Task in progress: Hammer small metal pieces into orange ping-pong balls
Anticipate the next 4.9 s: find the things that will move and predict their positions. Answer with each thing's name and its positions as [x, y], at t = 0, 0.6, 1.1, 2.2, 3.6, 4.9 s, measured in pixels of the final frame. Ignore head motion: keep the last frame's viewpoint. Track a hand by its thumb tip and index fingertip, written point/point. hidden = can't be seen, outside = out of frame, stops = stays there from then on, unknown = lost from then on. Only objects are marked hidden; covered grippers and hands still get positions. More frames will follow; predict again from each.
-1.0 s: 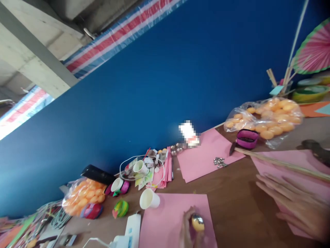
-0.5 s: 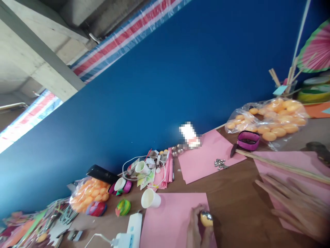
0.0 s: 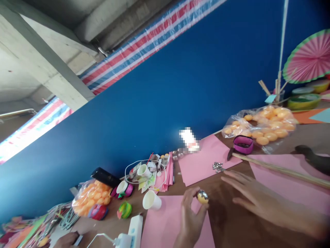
orange ping-pong ball with metal studs: [203, 197] [208, 178] [226, 190] [232, 195] [233, 193] [233, 196]
left hand: [170, 206]/[164, 191] [169, 181]/[162, 171] [173, 188]/[167, 176] [175, 192]/[171, 182] [168, 187]/[166, 179] [175, 190]/[168, 179]

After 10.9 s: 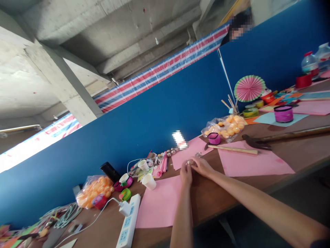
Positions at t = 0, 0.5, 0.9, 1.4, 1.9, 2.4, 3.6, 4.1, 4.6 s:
small hammer with light wooden handle: [230, 149] [230, 149] [230, 149] [230, 149] [230, 149] [230, 149] [230, 149] [226, 148] [223, 148]

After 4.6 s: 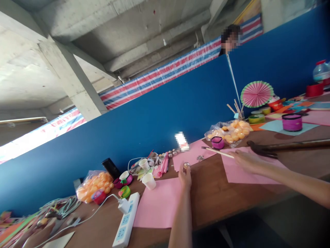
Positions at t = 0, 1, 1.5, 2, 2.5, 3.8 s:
small hammer with light wooden handle: [229, 156] [212, 171] [210, 170] stops
left hand: [154, 167]/[148, 162] [156, 169]/[153, 164] [157, 169]/[153, 165] [157, 170]/[151, 162] [157, 168]/[154, 166] [156, 169]/[150, 162]
right hand: [200, 157]/[193, 155] [189, 178]/[185, 178] [187, 179]/[183, 179] [188, 181]/[183, 180] [188, 181]/[183, 179] [186, 180]/[183, 182]

